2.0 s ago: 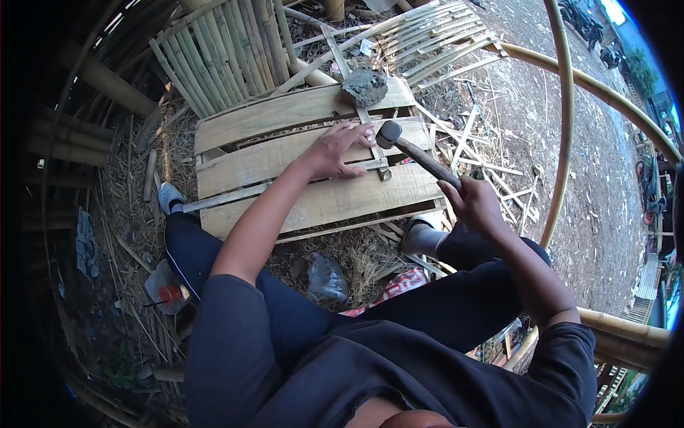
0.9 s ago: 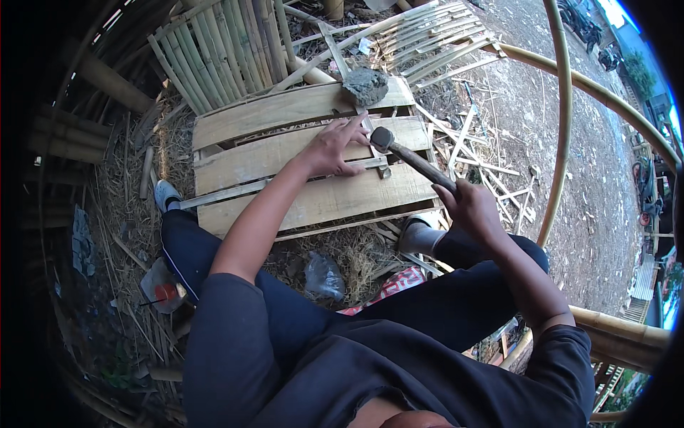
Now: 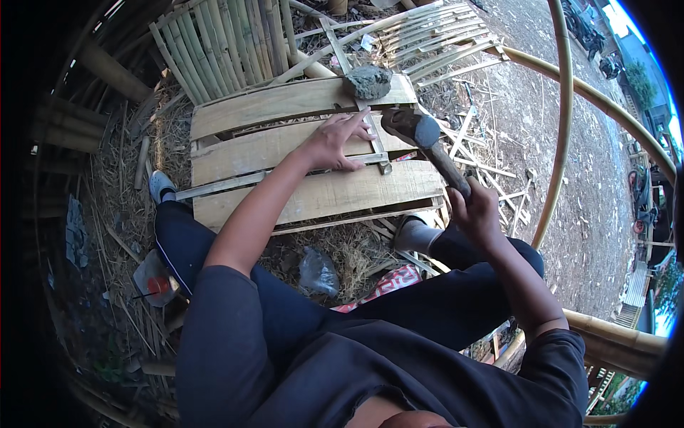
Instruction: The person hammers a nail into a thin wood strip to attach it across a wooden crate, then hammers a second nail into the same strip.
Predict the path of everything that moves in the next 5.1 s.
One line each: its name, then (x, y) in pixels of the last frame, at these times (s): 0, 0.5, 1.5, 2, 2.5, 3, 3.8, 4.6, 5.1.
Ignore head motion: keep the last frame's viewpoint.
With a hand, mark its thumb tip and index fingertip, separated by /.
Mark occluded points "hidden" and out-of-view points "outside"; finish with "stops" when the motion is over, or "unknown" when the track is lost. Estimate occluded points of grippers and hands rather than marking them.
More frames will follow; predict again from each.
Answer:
hammer with wooden handle: (432, 146) (422, 135) (408, 159) (427, 142) (438, 149) (429, 116) (405, 124) (398, 126) (398, 126)
left hand: (361, 167)/(369, 106) (361, 165)/(376, 131) (361, 165)/(370, 143) (359, 165)/(375, 138) (359, 164)/(374, 136) (357, 164)/(372, 136) (267, 195)/(263, 159) (240, 187)/(241, 179) (244, 200)/(244, 189)
right hand: (442, 190)/(459, 198) (443, 182)/(459, 190) (433, 190)/(454, 203) (444, 186)/(461, 195) (447, 186)/(461, 193) (443, 157)/(454, 173) (394, 143)/(408, 144) (368, 142)/(384, 139) (367, 144)/(389, 148)

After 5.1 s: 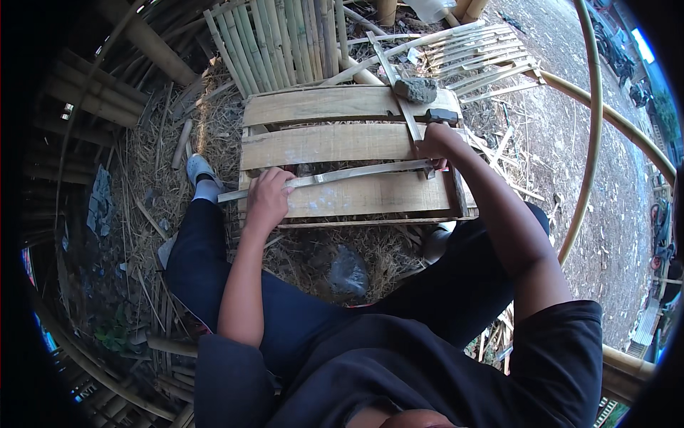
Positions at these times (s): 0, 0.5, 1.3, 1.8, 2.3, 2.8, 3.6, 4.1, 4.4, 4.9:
rough grey stone: (416, 90) (409, 91) (362, 106) (326, 157) (240, 162) (182, 179) (324, 254) (319, 252) (310, 250) (314, 246)
L-shaped pair of joined thin wood strips: (415, 165) (411, 163) (378, 165) (378, 165) (378, 165) (378, 165) (378, 165) (378, 165) (378, 165) (407, 159)
left hand: (289, 190)/(291, 179) (300, 188)/(298, 168) (338, 169)/(315, 130) (343, 178)/(314, 141) (248, 153)/(249, 150) (202, 174)/(176, 183) (316, 272)/(315, 230) (311, 267)/(315, 239) (316, 256)/(317, 233) (326, 260)/(323, 249)
right hand: (412, 151)/(431, 157) (409, 108)/(423, 76) (371, 129)/(364, 95) (343, 187)/(324, 162) (347, 173)/(333, 135) (361, 162)/(349, 129) (366, 141)/(362, 117) (378, 130)/(383, 118) (432, 123)/(432, 121) (412, 153)/(422, 161)

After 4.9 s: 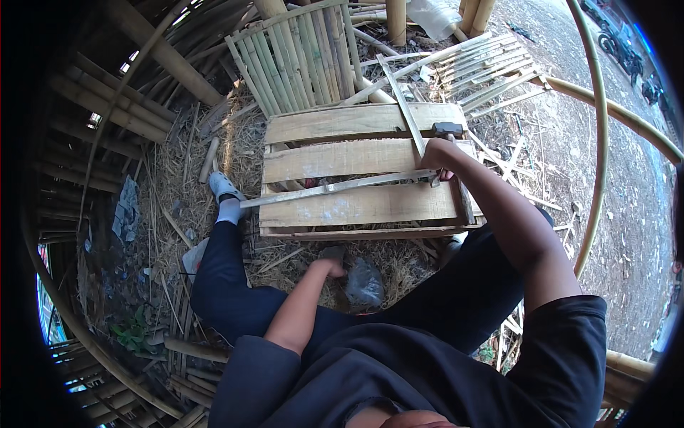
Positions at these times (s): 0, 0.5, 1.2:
L-shaped pair of joined thin wood strips: (421, 173) (411, 144) (399, 137)
left hand: (345, 272)/(343, 262) (369, 264)/(367, 259) (287, 187)/(274, 162)
right hand: (424, 166)/(435, 174) (421, 130)/(424, 143) (412, 111)/(407, 123)

